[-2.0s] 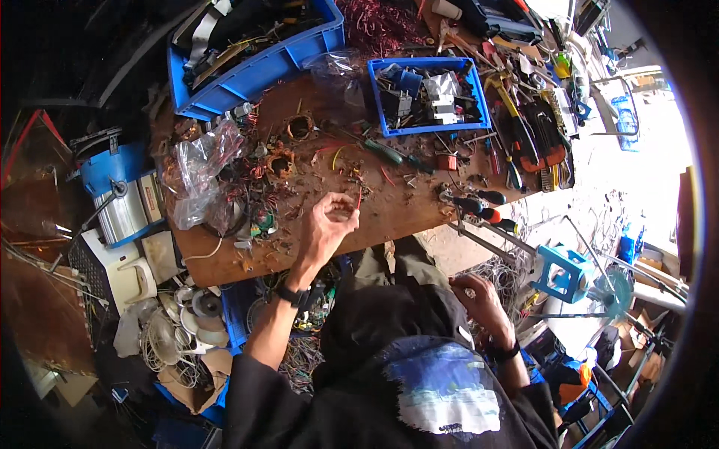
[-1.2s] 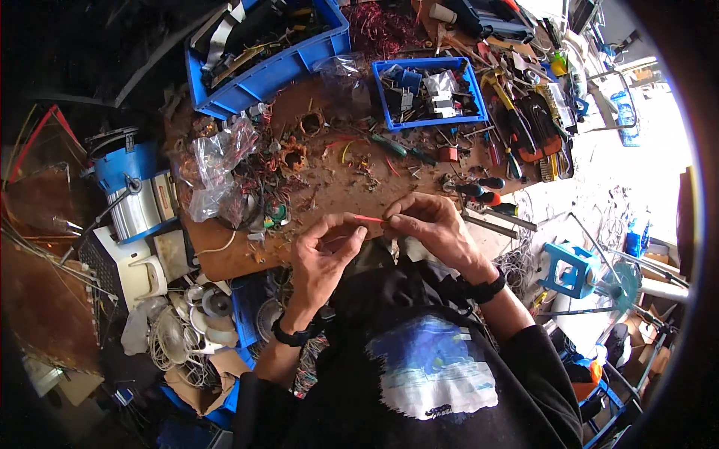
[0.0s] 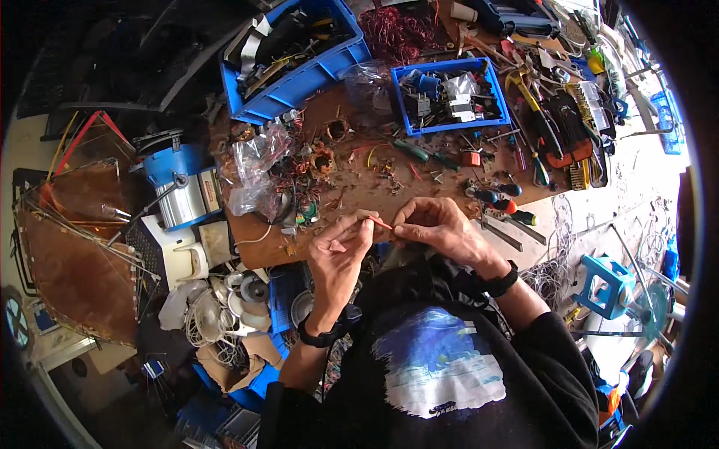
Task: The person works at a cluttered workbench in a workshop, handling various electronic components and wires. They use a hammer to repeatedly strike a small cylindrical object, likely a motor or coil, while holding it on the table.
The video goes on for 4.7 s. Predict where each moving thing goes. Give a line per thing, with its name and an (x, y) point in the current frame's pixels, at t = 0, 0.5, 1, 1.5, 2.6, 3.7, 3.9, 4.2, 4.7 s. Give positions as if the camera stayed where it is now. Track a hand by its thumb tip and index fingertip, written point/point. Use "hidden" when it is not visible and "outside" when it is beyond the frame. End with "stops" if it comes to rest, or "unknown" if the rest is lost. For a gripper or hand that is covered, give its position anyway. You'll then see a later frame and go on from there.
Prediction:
short red wire: (382, 223) (386, 225) (389, 221) (389, 222) hidden hidden (405, 301) (409, 303) (404, 275)
left hand: (369, 224)/(372, 215) (369, 221)/(373, 217) (380, 218)/(383, 212) (373, 217)/(382, 213) (411, 317)/(402, 309) (396, 297)/(385, 290) (396, 310)/(385, 307) (395, 309)/(385, 322) (405, 284)/(407, 277)
right hand: (399, 230)/(397, 230) (400, 235)/(397, 232) (397, 231)/(400, 225) (403, 235)/(401, 228) (420, 312)/(424, 307) (413, 284)/(420, 291) (421, 295)/(427, 306) (428, 294)/(436, 309) (427, 267)/(429, 283)

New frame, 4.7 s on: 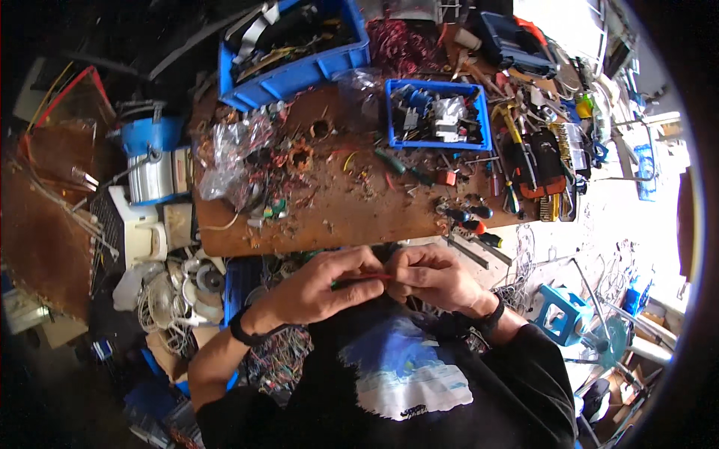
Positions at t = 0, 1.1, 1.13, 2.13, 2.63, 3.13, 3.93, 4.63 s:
left hand: (379, 286)/(379, 280) (415, 297)/(416, 283) (416, 298)/(416, 284) (408, 300)/(410, 278) (367, 296)/(369, 281) (401, 292)/(392, 291) (491, 285)/(482, 279) (471, 238)/(465, 242)
right hand: (402, 270)/(402, 287) (428, 289)/(430, 290) (430, 290)/(432, 291) (417, 293)/(418, 289) (371, 296)/(370, 292) (404, 298)/(403, 303) (493, 287)/(482, 295) (513, 261)/(501, 271)

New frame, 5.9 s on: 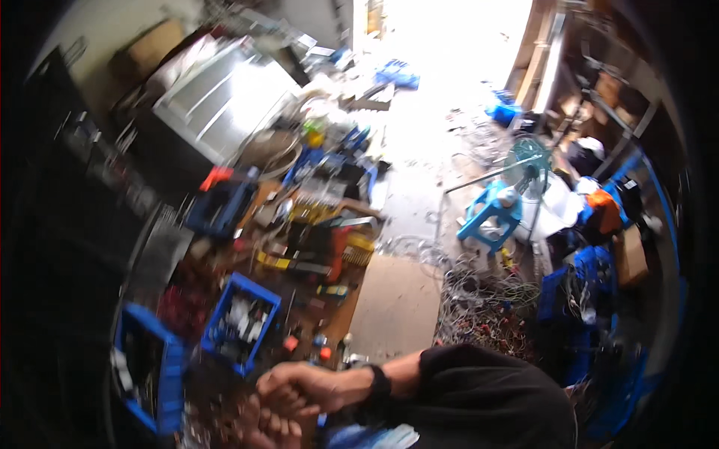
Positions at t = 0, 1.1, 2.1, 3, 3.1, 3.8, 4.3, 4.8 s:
left hand: (248, 391)/(258, 413) (280, 392)/(298, 416) (285, 395)/(287, 393) outside outside outside outside outside
right hand: (261, 386)/(283, 392) (297, 365)/(322, 373) (298, 367)/(326, 374) (323, 439)/(323, 436) outside/(321, 447) outside outside outside

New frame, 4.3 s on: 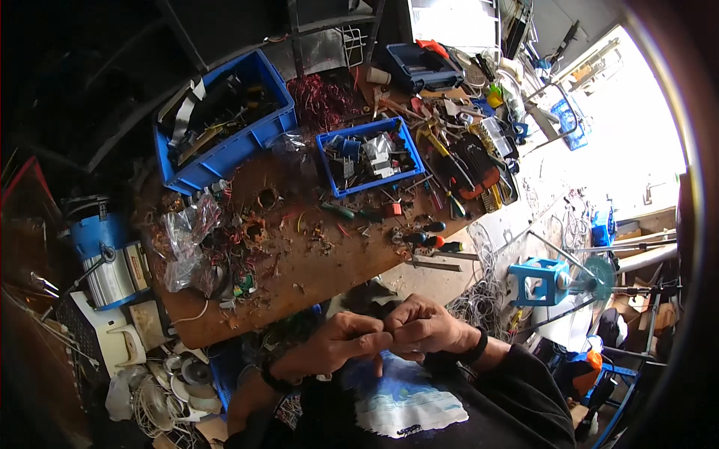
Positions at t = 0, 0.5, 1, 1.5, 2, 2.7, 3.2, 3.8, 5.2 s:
left hand: (384, 335)/(376, 355) (395, 301)/(389, 326) (419, 302)/(410, 329) (415, 310)/(406, 332) (356, 316)/(352, 317) (335, 326)/(331, 328) (341, 329)/(337, 329) (343, 330)/(340, 332) (341, 342)/(336, 342)
right hand: (398, 332)/(417, 343) (414, 298)/(421, 314) (440, 305)/(443, 316) (435, 309)/(434, 320) (456, 259)/(453, 258) (405, 166)/(406, 165) (398, 162)/(400, 160) (382, 175)/(381, 174) (350, 191)/(348, 189)

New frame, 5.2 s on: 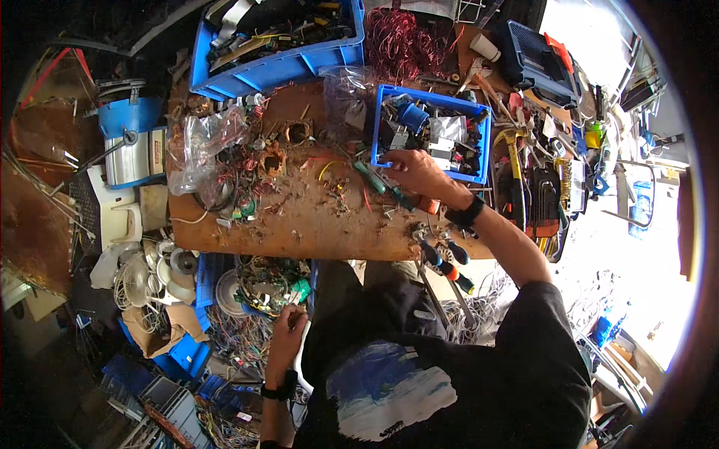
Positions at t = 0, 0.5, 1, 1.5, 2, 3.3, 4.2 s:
copper coil with two leads: (428, 204) (435, 205) (444, 194) (377, 237) (330, 285) (332, 312) (320, 298)
left hand: (305, 316)/(301, 313) (295, 314)/(292, 310) (288, 305)/(285, 302) (307, 279)/(317, 268) (250, 301)/(263, 292) (316, 316)/(320, 301) (314, 282)/(319, 280)
right hand: (388, 169)/(389, 164) (430, 214)/(430, 186) (440, 204)/(443, 186) (372, 257)/(392, 231) (343, 299)/(333, 265) (324, 321)/(315, 302) (323, 317)/(319, 282)

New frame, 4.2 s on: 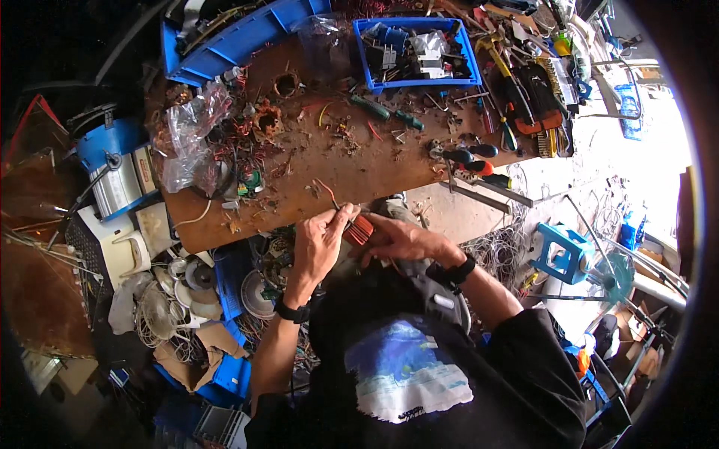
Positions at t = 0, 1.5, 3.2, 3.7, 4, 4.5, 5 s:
copper coil with two leads: (358, 230) (354, 176) (349, 176) (348, 175) (353, 172) stops
long metal file with yellow and black handle: hidden hidden (498, 111) (500, 113) (533, 131) (588, 171) (421, 166)
left hand: (348, 209)/(352, 211) (351, 188)/(343, 172) (349, 188)/(341, 170) (347, 189)/(340, 170) (350, 186)/(344, 170) stops
right hand: (368, 252)/(351, 217) (438, 254)/(443, 248) (536, 114)/(544, 111) (502, 132)/(511, 124) (507, 131)/(512, 119) (561, 191)/(559, 186) (424, 225)/(420, 219)

